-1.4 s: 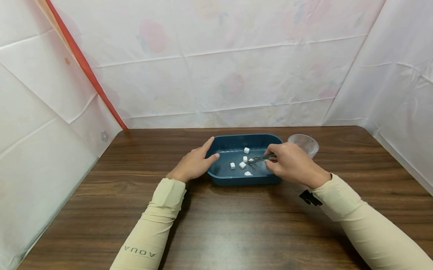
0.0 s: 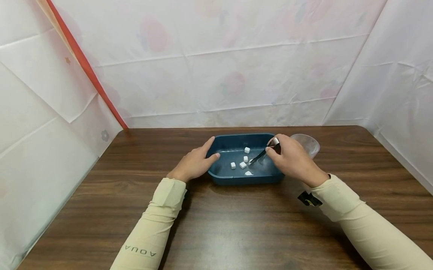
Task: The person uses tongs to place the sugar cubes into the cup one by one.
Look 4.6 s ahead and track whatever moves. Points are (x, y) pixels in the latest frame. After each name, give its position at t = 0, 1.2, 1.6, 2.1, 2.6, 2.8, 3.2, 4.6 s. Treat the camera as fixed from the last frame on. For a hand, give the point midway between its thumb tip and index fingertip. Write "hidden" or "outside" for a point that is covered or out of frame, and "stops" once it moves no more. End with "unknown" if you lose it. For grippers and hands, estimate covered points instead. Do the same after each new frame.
metal tongs: (264, 152) (265, 153) (264, 153) (263, 154) (263, 154) (263, 154) (265, 151) (277, 142)
white sugar cube: (251, 160) (251, 160) (251, 160) (251, 160) (251, 160) (252, 161) (252, 159) (261, 148)
right hand: (264, 148) (264, 150) (261, 151) (260, 152) (261, 151) (262, 151) (264, 148) (276, 136)

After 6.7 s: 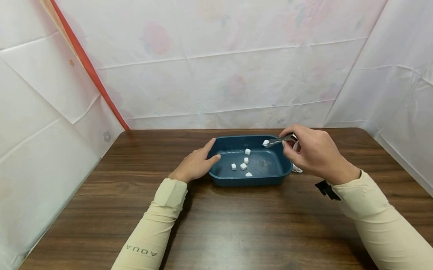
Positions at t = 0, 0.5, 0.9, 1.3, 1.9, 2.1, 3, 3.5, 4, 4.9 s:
metal tongs: (279, 140) (286, 135) (291, 131) (295, 129) (301, 129) (303, 129) (309, 129) (307, 132) (307, 132) (304, 134)
white sugar cube: (266, 143) (272, 137) (277, 134) (283, 132) (290, 132) (292, 133) (297, 143) hidden hidden hidden
right hand: (279, 140) (287, 134) (293, 130) (297, 127) (303, 125) (304, 124) (307, 128) (304, 135) (303, 137) (302, 140)

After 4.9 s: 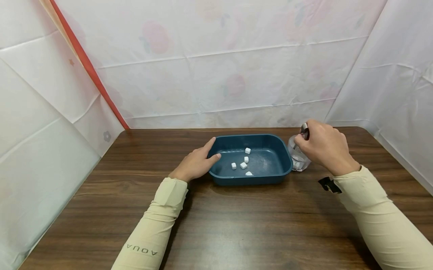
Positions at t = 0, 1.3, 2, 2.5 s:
metal tongs: (304, 133) (309, 128) (310, 124) (306, 124)
right hand: (302, 138) (309, 132) (309, 128) (307, 126)

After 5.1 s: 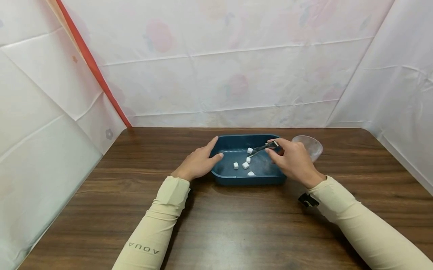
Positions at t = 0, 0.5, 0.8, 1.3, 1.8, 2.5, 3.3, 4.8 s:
metal tongs: (265, 147) (264, 148) (264, 148) (264, 148) (264, 148) (268, 143) (272, 143) (285, 137)
white sugar cube: (250, 150) (250, 150) (250, 150) (249, 150) (251, 150) (254, 146) (258, 149) (274, 150)
right hand: (262, 147) (264, 148) (263, 148) (263, 149) (262, 150) (267, 146) (272, 144) (287, 137)

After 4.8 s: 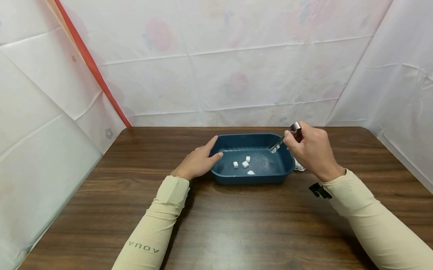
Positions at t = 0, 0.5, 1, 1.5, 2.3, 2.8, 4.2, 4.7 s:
metal tongs: (285, 137) (298, 129) (305, 126) (312, 125) (317, 126) (316, 130) (313, 133) (313, 133)
white sugar cube: (274, 149) (285, 142) (292, 139) (297, 138) (304, 143) (305, 148) hidden hidden
right hand: (286, 136) (302, 127) (310, 123) (315, 121) (318, 124) (316, 128) (314, 131) (314, 131)

